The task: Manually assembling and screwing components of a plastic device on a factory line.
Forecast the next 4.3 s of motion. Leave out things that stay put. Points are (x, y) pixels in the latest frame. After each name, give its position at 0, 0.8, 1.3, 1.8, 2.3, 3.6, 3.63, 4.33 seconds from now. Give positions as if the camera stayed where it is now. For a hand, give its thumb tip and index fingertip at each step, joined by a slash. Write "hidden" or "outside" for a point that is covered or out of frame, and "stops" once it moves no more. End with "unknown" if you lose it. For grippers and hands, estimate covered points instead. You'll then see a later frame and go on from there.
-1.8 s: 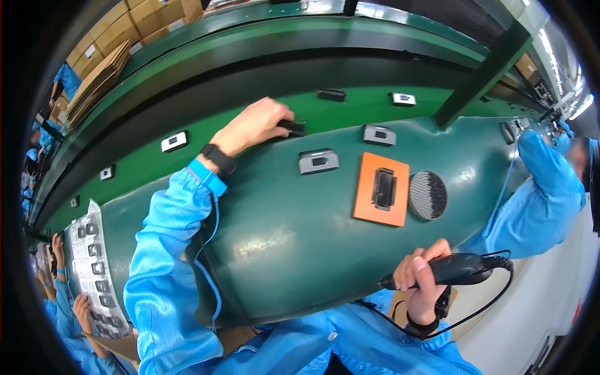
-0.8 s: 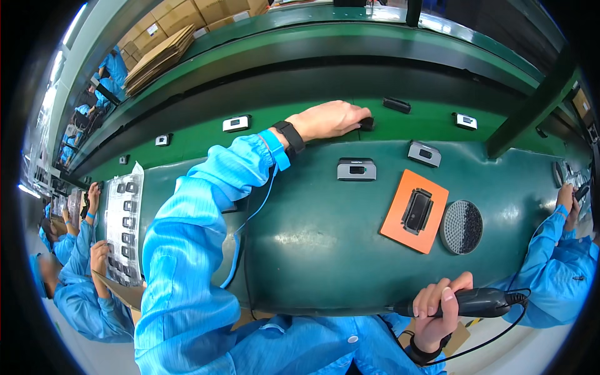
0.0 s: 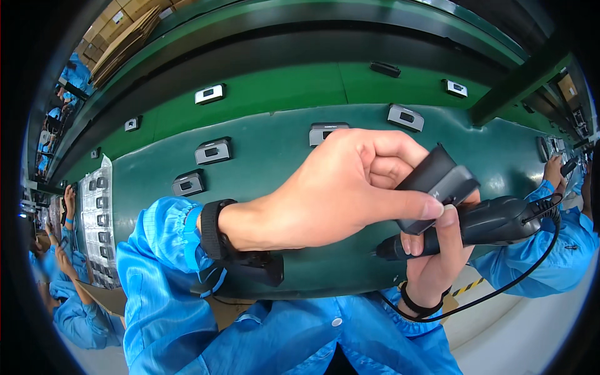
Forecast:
black electric screwdriver: (469, 226) (467, 214) (463, 207) (456, 202) (467, 217) (447, 204) (447, 204) (441, 197)
black plastic device body: (427, 183) (399, 167) (396, 168) (386, 167) (394, 174) (386, 164) (386, 164) (380, 163)
gray device cover: (448, 192) (423, 167) (419, 163) (408, 160) (459, 173) (409, 161) (409, 161) (401, 161)
left hand: (431, 218)/(439, 183) (399, 173)/(389, 168) (387, 173)/(382, 166) (380, 175)/(370, 170) (379, 171)/(376, 166) (379, 177)/(376, 165) (380, 176)/(376, 164) (378, 172)/(366, 169)
right hand: (444, 209)/(449, 191) (394, 197)/(435, 159) (395, 193)/(426, 160) (392, 191)/(420, 160) (445, 197)/(446, 158) (388, 192)/(416, 157) (388, 191)/(415, 156) (388, 186)/(414, 156)

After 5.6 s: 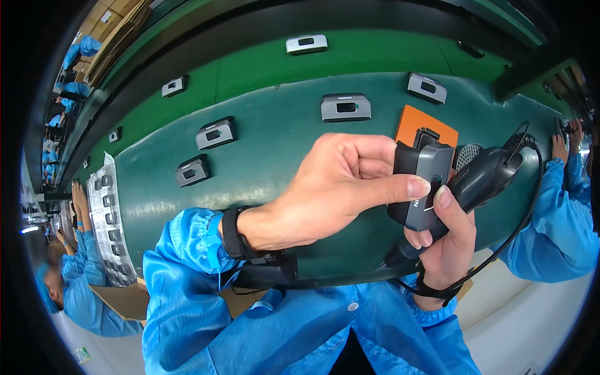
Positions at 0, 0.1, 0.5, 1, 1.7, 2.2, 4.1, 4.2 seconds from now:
black electric screwdriver: (464, 195) (471, 195) (518, 234) (525, 172) (501, 164) (504, 163) (506, 156) (506, 155)
black plastic device body: (407, 180) (412, 169) (425, 155) (418, 156) (417, 164) (421, 155) (420, 162) (420, 162)
gray device cover: (430, 186) (433, 170) hidden hidden hidden hidden hidden hidden
left hand: (418, 186)/(419, 177) (416, 186)/(417, 175) (397, 159)/(396, 154) (383, 206)/(415, 175) (376, 203)/(402, 172) (384, 188)/(401, 172) (377, 201)/(403, 176) (376, 202)/(402, 176)
right hand: (441, 186)/(437, 184) (452, 180)/(443, 164) (542, 220)/(531, 204) (574, 166)/(554, 163) (539, 163)/(524, 131) (550, 138)/(532, 127) (547, 141)/(531, 122) (546, 141)/(530, 121)

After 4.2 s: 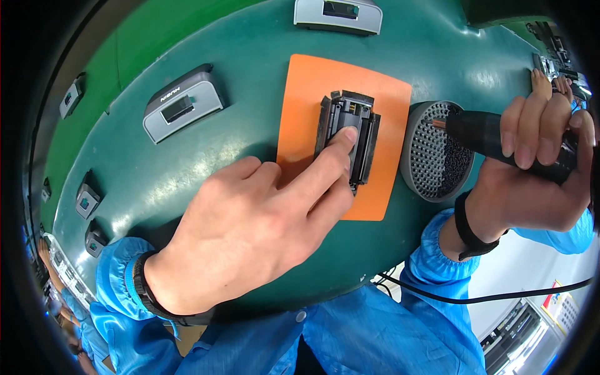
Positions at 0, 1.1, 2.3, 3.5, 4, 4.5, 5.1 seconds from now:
black electric screwdriver: (508, 141) (456, 243) hidden (499, 219) (502, 210) (510, 162) (440, 148)
black plastic device body: (348, 139) (347, 138) (347, 162) (349, 157) (346, 153) (342, 143) (339, 142)
left hand: (287, 216)/(319, 172) (301, 221)/(321, 181) (286, 223)/(327, 176) (279, 220)/(324, 172) (280, 219)/(321, 170) (295, 201)/(316, 171) (298, 205)/(325, 164)

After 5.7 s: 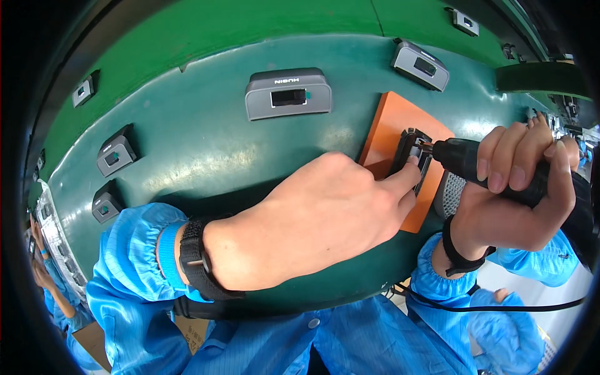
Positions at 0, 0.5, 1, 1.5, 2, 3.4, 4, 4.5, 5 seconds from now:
black electric screwdriver: (502, 172) (533, 231) (524, 223) (519, 239) (513, 248) (518, 205) (491, 170) (478, 162) (528, 198)
black plastic device body: (414, 159) (422, 188) (422, 188) (422, 188) (422, 188) (411, 177) (412, 170) (408, 166) (415, 167)
gray and black plastic device: hidden outside (235, 63) (190, 110) stops
left hand: (365, 205)/(400, 170) (297, 4)/outside (220, 85)/(238, 39) (397, 247)/(419, 205) (410, 232)/(416, 221) (369, 234)/(390, 209) (369, 228)/(371, 204) (368, 225)/(381, 190) (361, 214)/(374, 197)
right hand: (565, 164)/(550, 166) (564, 216)/(550, 219) (567, 228)/(553, 232) (575, 261)/(570, 247) (571, 277)/(569, 254) (581, 226)/(576, 211) (559, 196)/(542, 170) (551, 187)/(526, 155) (593, 215)/(578, 204)

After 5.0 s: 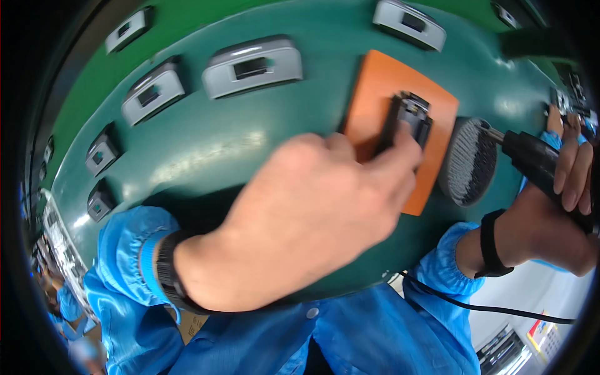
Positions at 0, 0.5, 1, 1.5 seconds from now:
black electric screwdriver: (548, 169) (531, 169) (526, 163) (525, 158)
black plastic device body: (408, 127) (400, 140) stops
left hand: (346, 186)/(362, 165) (322, 206)/(373, 151) (319, 208)/(376, 155) (320, 201)/(374, 157)

